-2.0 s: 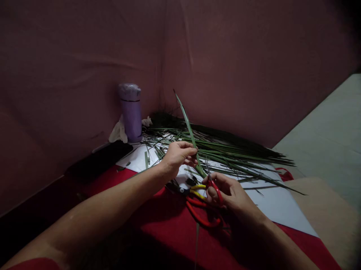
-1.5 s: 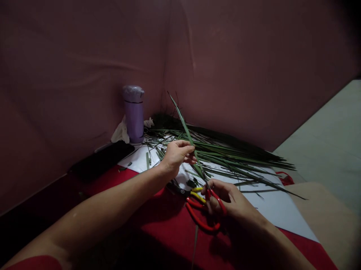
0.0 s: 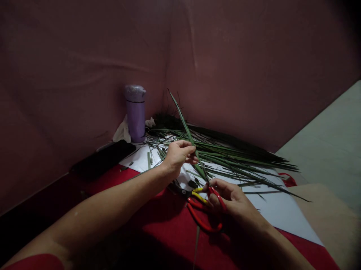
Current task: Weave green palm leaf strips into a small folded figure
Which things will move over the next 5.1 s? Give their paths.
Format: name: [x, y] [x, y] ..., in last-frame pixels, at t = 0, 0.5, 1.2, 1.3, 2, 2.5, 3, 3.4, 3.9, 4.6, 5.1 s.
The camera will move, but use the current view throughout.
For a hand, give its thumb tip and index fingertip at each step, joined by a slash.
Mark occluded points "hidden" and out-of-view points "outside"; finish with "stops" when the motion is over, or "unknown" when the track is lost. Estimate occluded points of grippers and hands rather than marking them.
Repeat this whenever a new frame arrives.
long green palm leaf: [191, 140] [191, 140] [202, 144] [205, 149] [220, 166] [224, 165] [225, 172] [224, 167] [224, 161] [232, 165] [236, 165]
small red-handled scissors: [211, 191] [211, 191] [222, 178] [224, 178] [232, 175] [233, 173] [232, 176] [229, 176] [229, 175] [236, 172] [241, 171]
left hand: [197, 148]/[195, 148] [197, 147]/[194, 148] [210, 164]/[205, 164] [213, 169]/[208, 169] [224, 186]/[219, 189] [224, 191]/[219, 195] [221, 196]/[219, 196] [224, 195]/[218, 197] [225, 188]/[219, 195] [221, 199]/[217, 198] [219, 203]/[217, 202]
right hand: [207, 196]/[207, 193] [207, 195]/[206, 194] [215, 182]/[216, 175] [216, 182]/[218, 174] [225, 173]/[228, 167] [226, 174]/[229, 167] [227, 181]/[228, 169] [224, 180]/[226, 170] [223, 177]/[228, 169] [229, 175]/[236, 168] [232, 173]/[240, 167]

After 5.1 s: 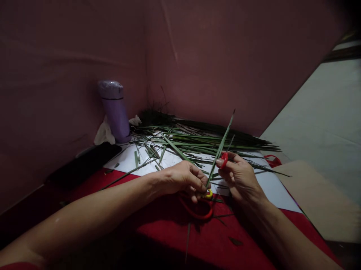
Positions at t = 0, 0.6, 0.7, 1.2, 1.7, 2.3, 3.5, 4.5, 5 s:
long green palm leaf: [219, 152] [217, 154] [216, 154] [208, 149] [179, 135] [181, 136] [179, 136] [180, 139] [182, 140]
small red-handled scissors: [225, 157] [224, 158] [223, 157] [218, 160] [201, 175] stops
left hand: [206, 191]/[204, 190] [211, 186]/[210, 189] [210, 184]/[209, 188] [206, 171]/[204, 172] [186, 143]/[183, 145] [187, 144]/[184, 147] [186, 144]/[183, 146] [186, 145]/[184, 147] [187, 146]/[186, 149]
right hand: [217, 160]/[224, 154] [216, 160]/[223, 155] [216, 160]/[223, 155] [210, 163]/[214, 155] [196, 185]/[199, 178] [195, 184]/[198, 181] [194, 182]/[197, 178] stops

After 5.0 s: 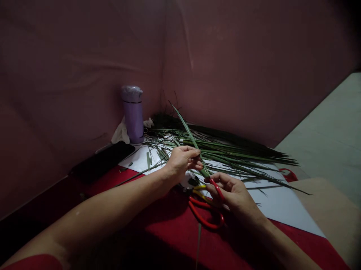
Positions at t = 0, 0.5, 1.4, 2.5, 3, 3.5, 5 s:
long green palm leaf: [196, 146] [195, 147] [199, 151] [198, 152] [200, 155] stops

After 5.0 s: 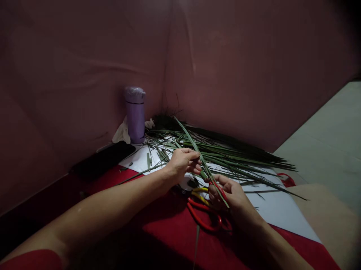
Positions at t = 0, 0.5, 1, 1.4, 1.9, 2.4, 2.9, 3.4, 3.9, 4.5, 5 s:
long green palm leaf: [202, 159] [202, 159] [200, 158] [203, 161] [203, 160] [201, 159] [203, 161] [204, 162] [205, 164] stops

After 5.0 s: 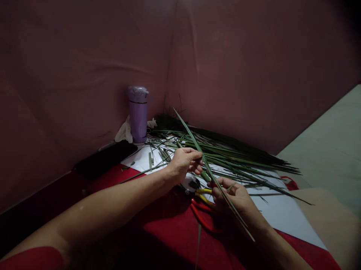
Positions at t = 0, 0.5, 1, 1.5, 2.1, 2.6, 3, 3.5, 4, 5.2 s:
long green palm leaf: [208, 167] [210, 168] [211, 170] stops

